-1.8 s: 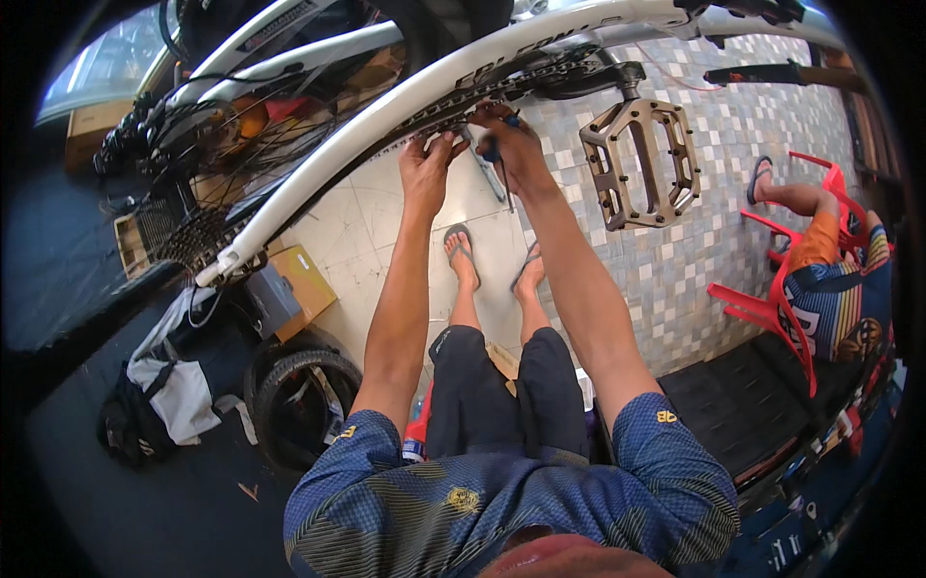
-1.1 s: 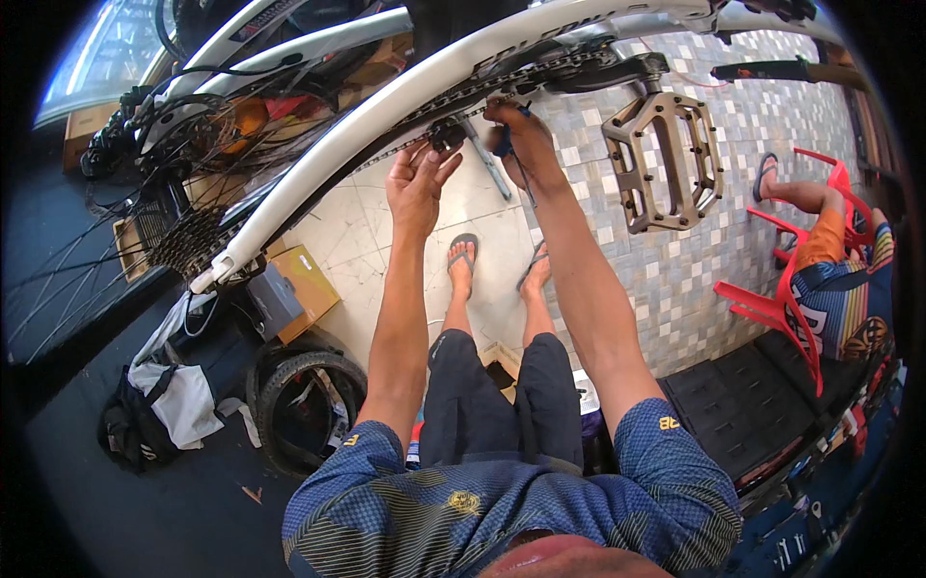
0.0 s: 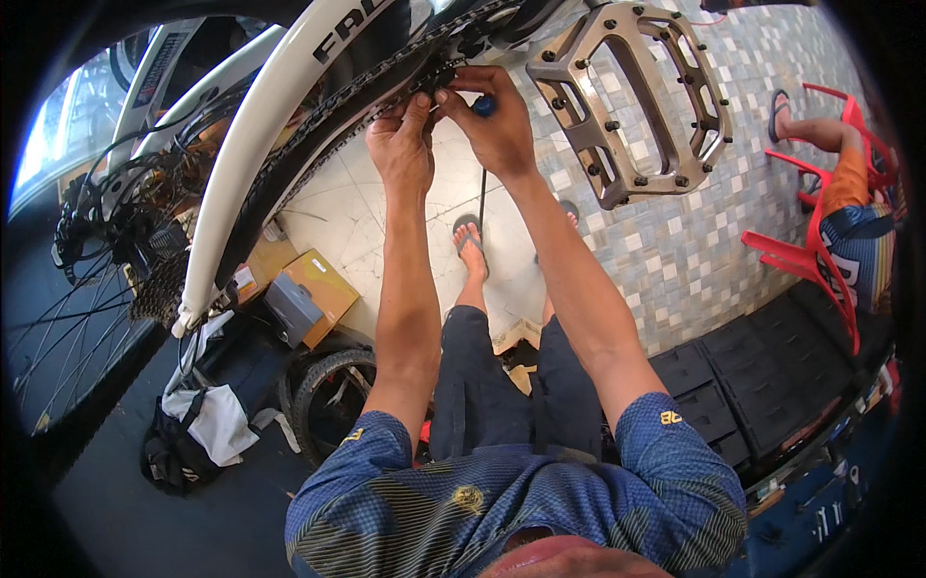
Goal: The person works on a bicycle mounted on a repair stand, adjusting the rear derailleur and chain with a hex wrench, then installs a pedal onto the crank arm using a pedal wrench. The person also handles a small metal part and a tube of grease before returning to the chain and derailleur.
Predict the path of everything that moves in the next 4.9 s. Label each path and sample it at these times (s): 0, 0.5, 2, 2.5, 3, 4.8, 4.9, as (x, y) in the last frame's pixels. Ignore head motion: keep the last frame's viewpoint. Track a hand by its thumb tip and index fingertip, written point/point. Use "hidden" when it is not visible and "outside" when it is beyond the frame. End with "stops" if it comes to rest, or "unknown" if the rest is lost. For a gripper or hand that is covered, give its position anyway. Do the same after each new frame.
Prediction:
blue T-handle hex wrench: (483, 110) (478, 115) (476, 106) (465, 104) (473, 98) (587, 158) (586, 166)
left hand: (420, 98)/(412, 83) (415, 101)/(403, 85) (447, 55)/(445, 43) (451, 52)/(455, 50) (447, 58)/(446, 39) (433, 65)/(415, 40) (433, 64)/(415, 40)
right hand: (436, 95)/(447, 73) (436, 103)/(453, 77) (448, 84)/(462, 60) (442, 79)/(462, 59) (458, 68)/(454, 51) (576, 155)/(590, 135) (570, 165)/(588, 145)

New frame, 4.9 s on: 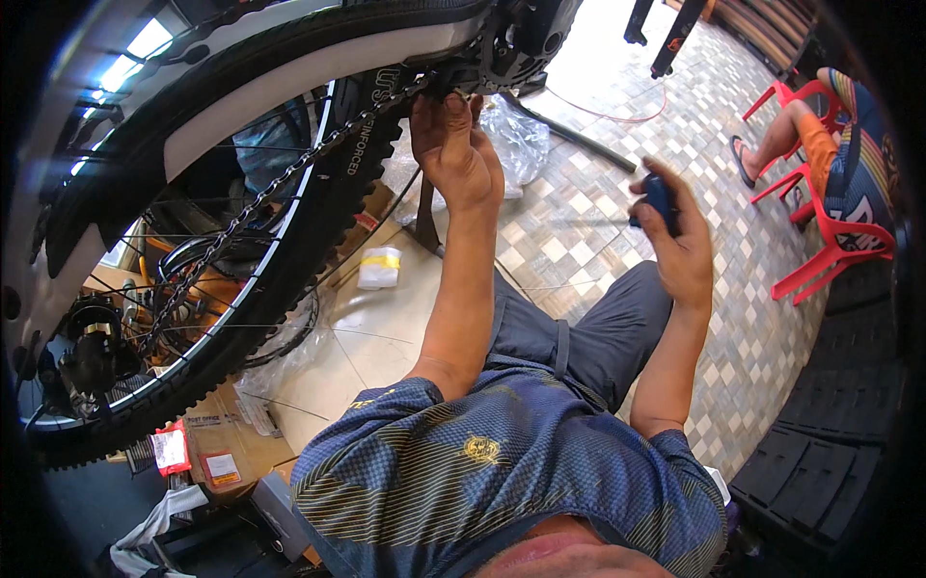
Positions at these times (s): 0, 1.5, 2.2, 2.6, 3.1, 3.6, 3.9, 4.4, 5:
blue T-handle hex wrench: (655, 204) (598, 201) (580, 211) (610, 182) (598, 192) (581, 207) (604, 182) (592, 193) (604, 179)
left hand: (453, 104)/(428, 89) (458, 89)/(439, 77) (441, 92)/(442, 89) (439, 92)/(443, 85) (442, 92)/(442, 85) (437, 92)/(442, 83) (437, 90)/(444, 78) (436, 92)/(435, 84) (433, 91)/(433, 84)
right hand: (638, 210)/(647, 179) (605, 223)/(618, 170) (584, 237)/(598, 176) (585, 207)/(630, 144) (586, 201)/(608, 165) (575, 218)/(604, 160) (597, 204)/(628, 148) (586, 204)/(611, 157) (606, 196)/(624, 145)

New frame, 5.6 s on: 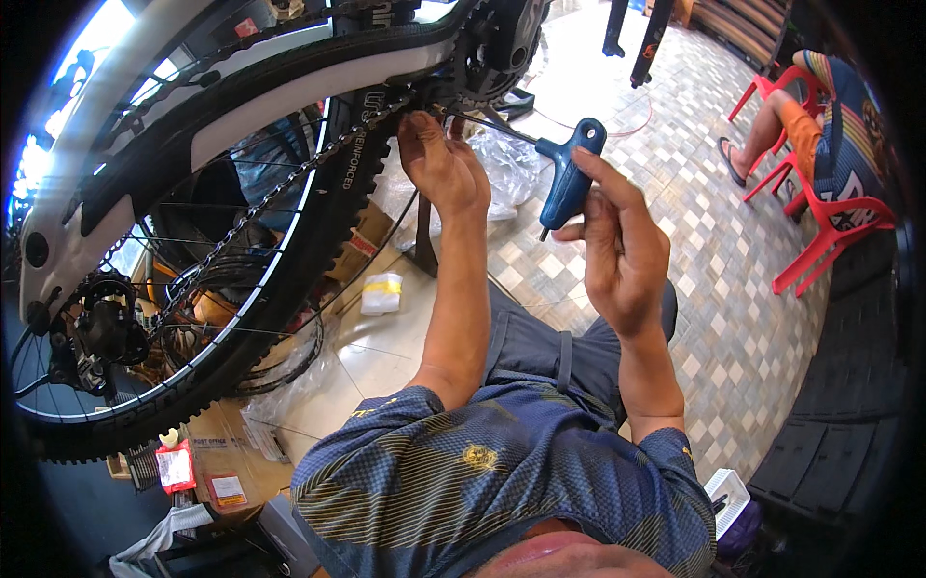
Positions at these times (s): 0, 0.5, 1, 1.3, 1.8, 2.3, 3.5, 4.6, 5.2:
blue T-handle hex wrench: (570, 175) (563, 189) (572, 168) (560, 190) (572, 186) (584, 195) (544, 236) (565, 215) (539, 239)
left hand: (418, 118)/(415, 112) (422, 118)/(416, 107) (431, 114)/(413, 106) (436, 109)/(421, 103) (406, 128)/(421, 106) (438, 128)/(423, 106) stops
right hand: (575, 199)/(580, 147) (567, 204)/(586, 143) (552, 195)/(582, 131) (567, 212)/(568, 156) (538, 197)/(563, 152) (531, 181)/(527, 153) (533, 203)/(492, 170) (525, 184)/(513, 163) (540, 184)/(502, 140)

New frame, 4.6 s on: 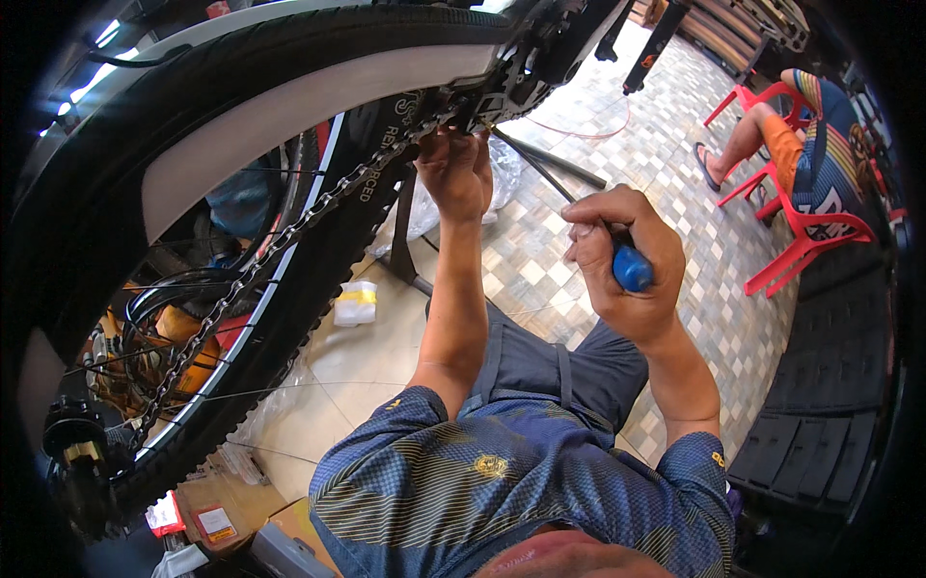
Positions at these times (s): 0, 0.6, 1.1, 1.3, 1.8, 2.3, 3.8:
blue T-handle hex wrench: (628, 264) (600, 288) (655, 224) (655, 227) (632, 244) (619, 271) (646, 243)
left hand: (465, 144)/(429, 106) (470, 140)/(438, 103) (440, 126)/(432, 88) (447, 125)/(437, 95) (467, 141)/(435, 108) (480, 128)/(448, 100) (451, 150)/(420, 109)
right hand: (583, 223)/(576, 201) (598, 224)/(569, 174) (601, 195)/(572, 175) (589, 202)/(576, 182) (579, 216)/(610, 197) (586, 214)/(568, 179) (594, 219)/(587, 192)

